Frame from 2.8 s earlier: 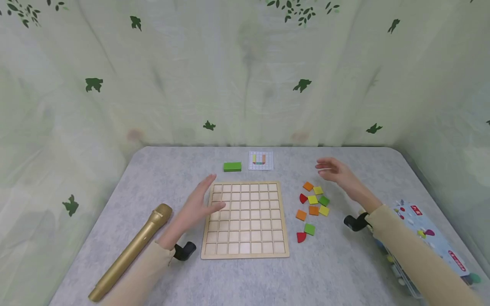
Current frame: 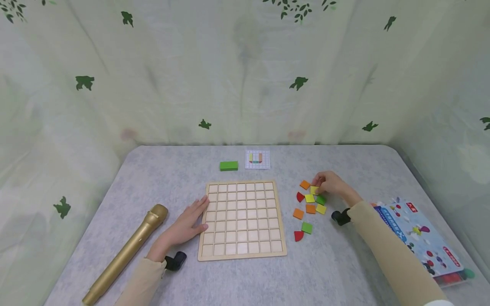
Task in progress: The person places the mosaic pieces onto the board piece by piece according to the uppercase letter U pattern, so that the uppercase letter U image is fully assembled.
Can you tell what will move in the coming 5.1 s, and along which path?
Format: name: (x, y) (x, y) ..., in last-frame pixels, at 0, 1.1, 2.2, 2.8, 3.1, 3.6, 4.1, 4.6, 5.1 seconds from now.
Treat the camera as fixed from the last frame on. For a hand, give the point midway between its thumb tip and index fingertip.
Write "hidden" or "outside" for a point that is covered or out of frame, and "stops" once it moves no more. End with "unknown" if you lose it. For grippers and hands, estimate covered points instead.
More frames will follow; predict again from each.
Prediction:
yellow square tile: (314, 190) (251, 192) (220, 197) stops
right hand: (307, 188) (244, 188) (215, 194) (218, 191) (239, 186) (280, 182) (301, 188) (302, 195) (302, 197)

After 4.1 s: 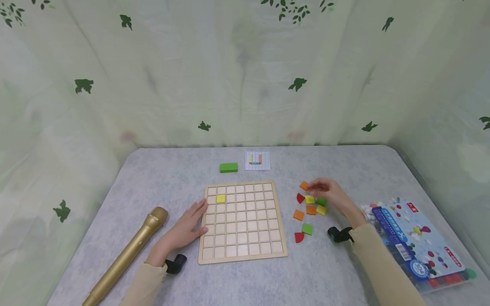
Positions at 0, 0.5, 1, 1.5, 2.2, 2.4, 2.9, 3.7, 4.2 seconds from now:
yellow square tile: (310, 200) (310, 200) (311, 200) (292, 196) (245, 199) (233, 200) (220, 206) stops
right hand: (301, 189) (302, 196) (303, 198) (285, 194) (237, 197) (226, 198) (213, 204) (216, 203) (247, 191)

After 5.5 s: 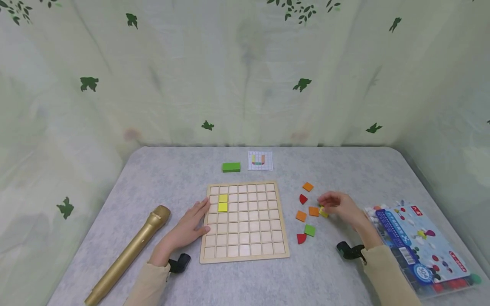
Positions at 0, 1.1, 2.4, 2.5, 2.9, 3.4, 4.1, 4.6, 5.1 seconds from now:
yellow square tile: (324, 212) (318, 210) (256, 207) (250, 208) (231, 212) (222, 217) stops
right hand: (312, 204) (310, 206) (248, 204) (242, 205) (224, 209) (215, 214) (229, 204) (268, 188) (292, 188)

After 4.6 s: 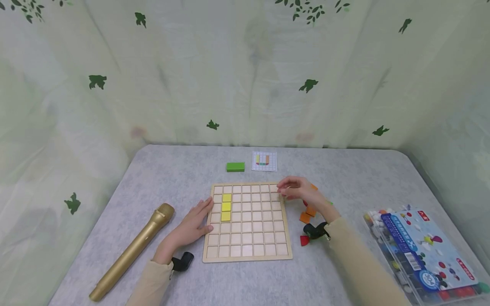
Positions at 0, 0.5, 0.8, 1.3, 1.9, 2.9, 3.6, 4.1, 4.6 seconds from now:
red quarter-circle tile: (305, 203) (305, 203) (305, 203) (306, 200) (299, 197) (249, 210) (226, 225) stops
right hand: (272, 189) (296, 189) (299, 195) (297, 200) (291, 197) (242, 209) (222, 222) (220, 224) (230, 216)

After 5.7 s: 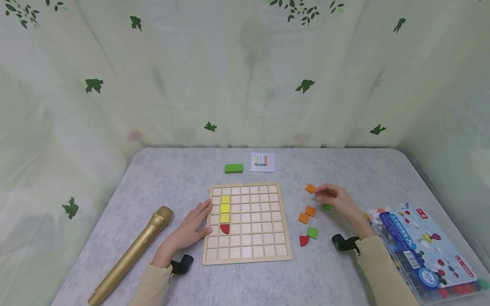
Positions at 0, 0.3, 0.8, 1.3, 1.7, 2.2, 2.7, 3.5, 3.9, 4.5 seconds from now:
green square tile: (326, 207) (326, 207) (324, 205) (316, 204) (301, 204) (271, 210) (243, 221) (234, 229) stops
right hand: (307, 195) (311, 199) (314, 204) (307, 202) (292, 201) (262, 207) (236, 219) (228, 226) (229, 225) (262, 213)

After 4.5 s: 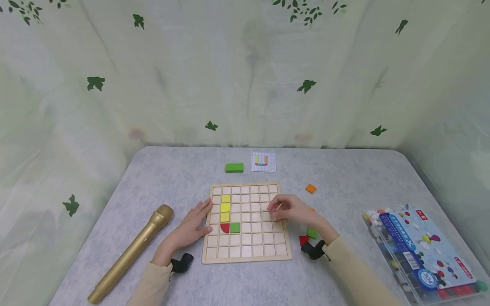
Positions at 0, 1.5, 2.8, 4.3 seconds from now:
green square tile: (312, 232) (311, 232) (270, 215) (245, 227)
right hand: (263, 213) (303, 231) (261, 211) (239, 223)

